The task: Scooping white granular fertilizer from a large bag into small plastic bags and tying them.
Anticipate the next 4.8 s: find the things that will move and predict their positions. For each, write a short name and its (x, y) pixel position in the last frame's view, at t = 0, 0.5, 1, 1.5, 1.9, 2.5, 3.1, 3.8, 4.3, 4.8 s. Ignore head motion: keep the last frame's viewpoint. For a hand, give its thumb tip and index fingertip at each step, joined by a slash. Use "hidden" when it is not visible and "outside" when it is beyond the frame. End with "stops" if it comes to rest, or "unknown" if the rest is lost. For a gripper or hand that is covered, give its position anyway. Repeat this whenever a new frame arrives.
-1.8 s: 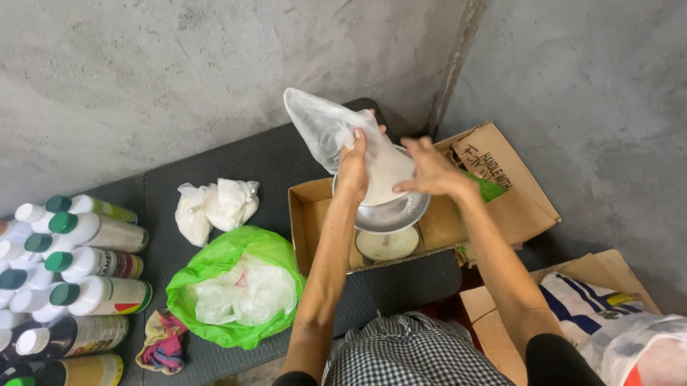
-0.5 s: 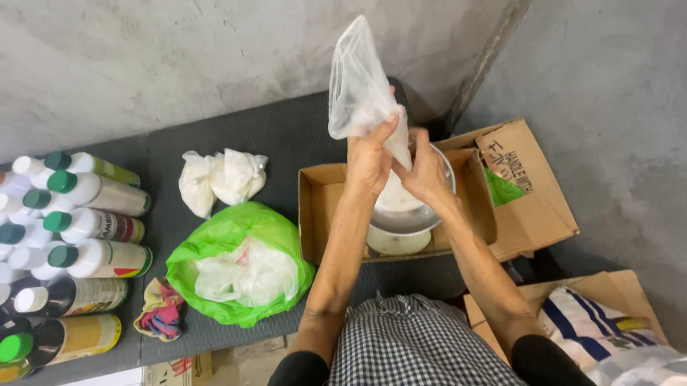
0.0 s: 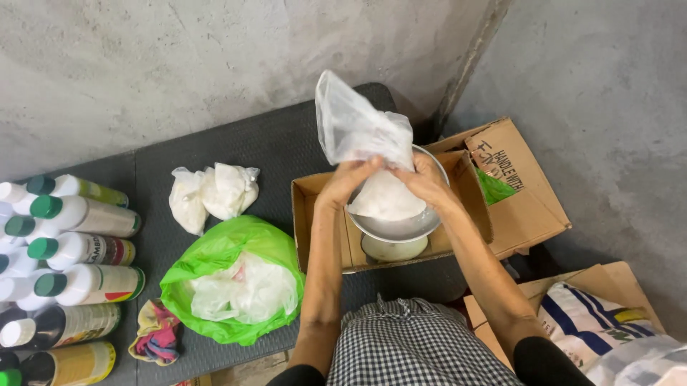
small clear plastic bag of white fertilizer: (383, 180) (390, 191) (405, 189) (399, 196) (402, 192) (399, 199) (428, 173) (409, 229) (415, 208) (400, 195)
left hand: (382, 160)/(375, 142) (404, 177)/(401, 154) (405, 184)/(406, 180) (397, 183)/(392, 170) (396, 173)/(393, 164) (394, 179)/(392, 168) (416, 163)/(418, 158) (420, 204)/(425, 199) (394, 184)/(397, 186) (386, 191)/(391, 191)
right hand: (387, 168)/(383, 163) (381, 151)/(367, 133) (467, 89)/(469, 81) (537, 162)/(543, 160) (504, 209)/(494, 203) (422, 188)/(418, 175) (438, 267)/(429, 274) (448, 161)/(444, 159) (444, 190)/(439, 185) (392, 210)/(394, 194)

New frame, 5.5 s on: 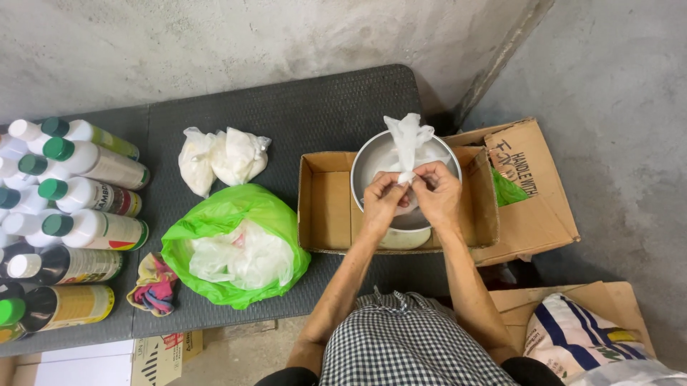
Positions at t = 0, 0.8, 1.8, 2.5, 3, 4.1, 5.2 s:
small clear plastic bag of white fertilizer: (406, 177) (401, 183) (408, 185) (402, 187) (375, 167) (215, 151) (189, 174)
bunch of empty translucent plastic bags: (242, 255) (242, 255) (242, 255) (242, 255) (242, 255) (242, 255) (256, 257)
left hand: (404, 184)/(408, 182) (402, 185)/(403, 181) (411, 189)/(406, 176) (402, 182)/(400, 173) (375, 208)/(343, 165) (221, 159)/(212, 158) (257, 257)/(251, 241)
right hand: (414, 177)/(416, 173) (411, 185)/(411, 178) (415, 176)/(418, 172) (408, 178)/(409, 153) (404, 147)/(419, 138) (264, 154)/(268, 148) (286, 234)/(282, 220)

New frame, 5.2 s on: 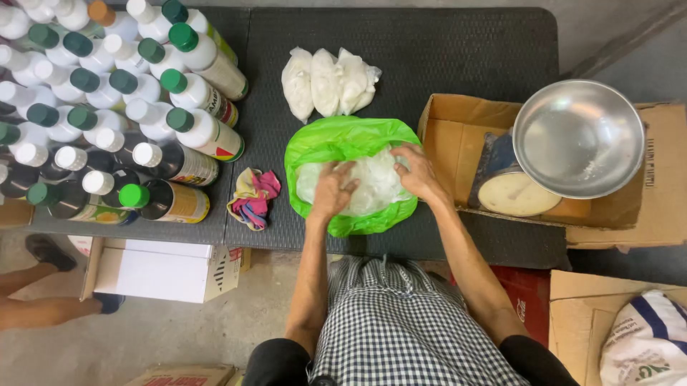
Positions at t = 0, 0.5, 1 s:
bunch of empty translucent plastic bags: (360, 184) (367, 178) (372, 167)
left hand: (357, 185)/(353, 168) (359, 156)/(351, 147) (354, 143)/(348, 139)
right hand: (393, 168)/(391, 151) (394, 166)/(396, 160) (381, 187)/(373, 173)

